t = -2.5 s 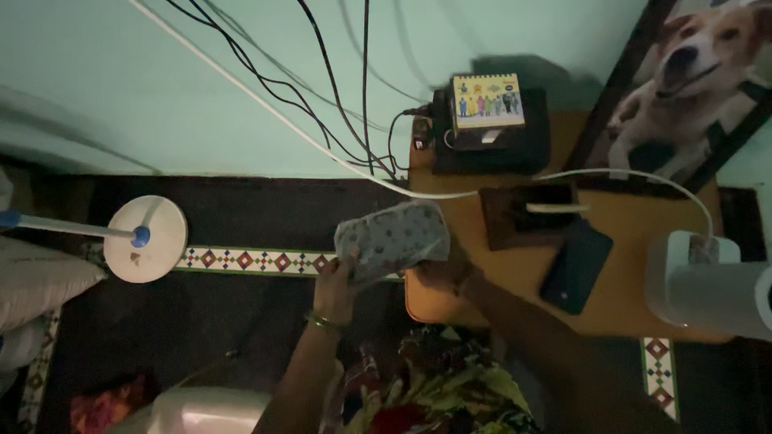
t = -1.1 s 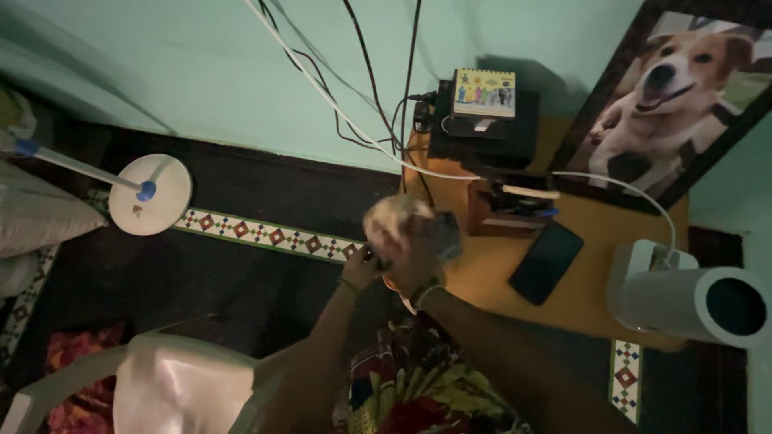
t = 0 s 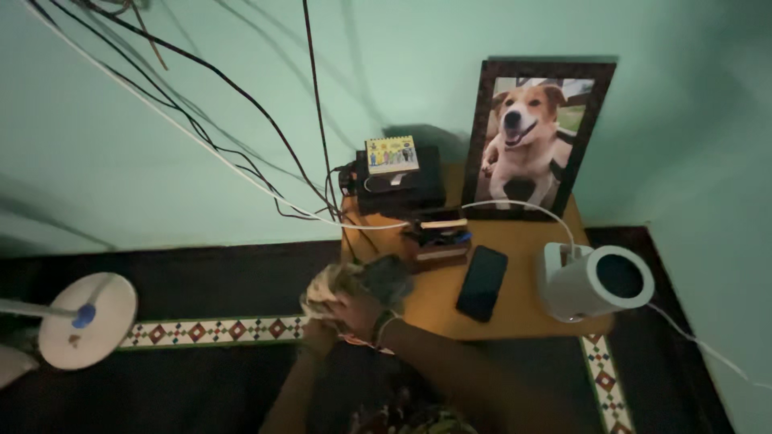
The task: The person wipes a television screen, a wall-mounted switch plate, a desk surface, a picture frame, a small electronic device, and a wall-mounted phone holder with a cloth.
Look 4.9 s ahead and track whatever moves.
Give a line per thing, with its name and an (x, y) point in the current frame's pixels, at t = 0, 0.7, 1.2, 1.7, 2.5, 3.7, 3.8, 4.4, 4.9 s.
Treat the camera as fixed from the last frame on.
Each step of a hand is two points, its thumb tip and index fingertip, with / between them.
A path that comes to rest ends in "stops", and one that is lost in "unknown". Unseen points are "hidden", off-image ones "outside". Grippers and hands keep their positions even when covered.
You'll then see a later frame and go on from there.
crumpled beige cloth: (329, 289) (398, 310) (476, 313) (453, 351) (505, 411) (691, 284) (682, 289) outside outside
thin white power cord: (712, 352) (712, 352) (712, 352) (712, 352) (712, 352) outside outside outside outside
left hand: (342, 315)/(341, 313) (342, 315)/(329, 289) (406, 343)/(406, 315) (406, 368)/(401, 338) (454, 381)/(454, 354) (641, 301)/(629, 296) (643, 298)/(631, 294) (615, 273)/(625, 281) (730, 332)/(735, 337)
right hand: (326, 305)/(324, 288) (396, 320)/(395, 300) (488, 308)/(503, 290) (448, 346)/(451, 325) (526, 404)/(508, 384) (691, 303)/(700, 278) (674, 308)/(679, 281) outside outside

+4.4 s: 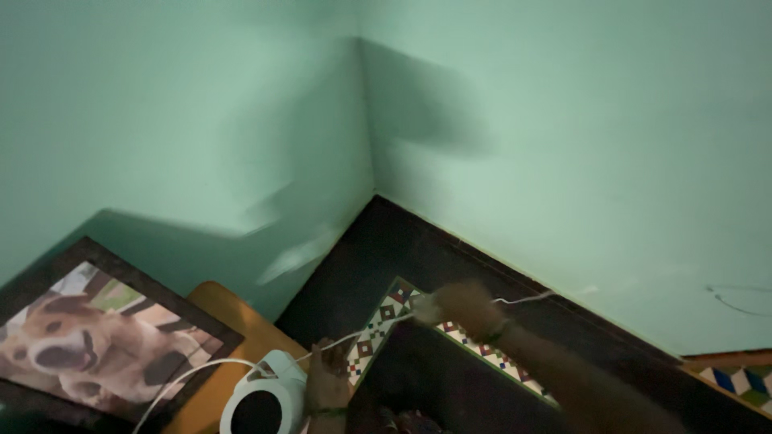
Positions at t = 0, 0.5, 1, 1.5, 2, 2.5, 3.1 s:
crumpled beige cloth: (426, 309) (448, 305) (509, 300) (560, 305) (672, 278) (658, 285) outside
thin white power cord: (507, 301) (542, 289) (587, 297) (530, 312) (602, 296) (623, 311) (756, 279)
left hand: (309, 344)/(325, 337) (394, 327)/(405, 318) (457, 321)/(458, 299) (453, 298)/(460, 300) (453, 305)/(461, 306) (525, 345)/(519, 342) (661, 320)/(646, 321)
right hand: (436, 314)/(442, 308) (469, 307)/(462, 290) (525, 302)/(517, 288) (570, 319)/(565, 294) (698, 296)/(678, 271) (670, 298)/(674, 275) outside

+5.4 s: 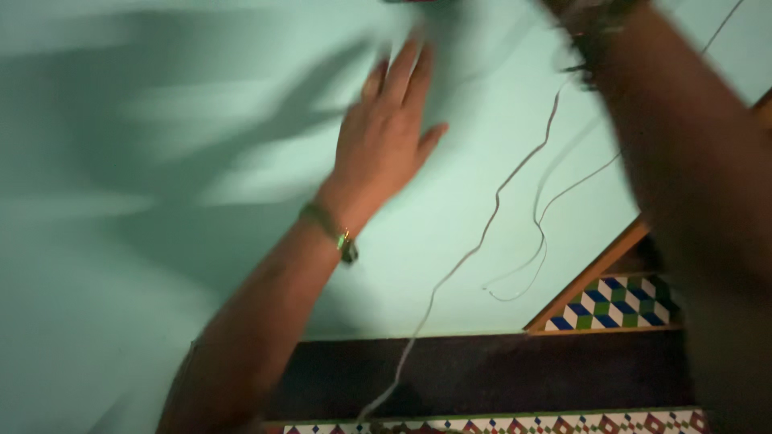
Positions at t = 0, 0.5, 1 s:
left hand: (438, 138)/(425, 78) (428, 95)/outside (427, 95)/outside

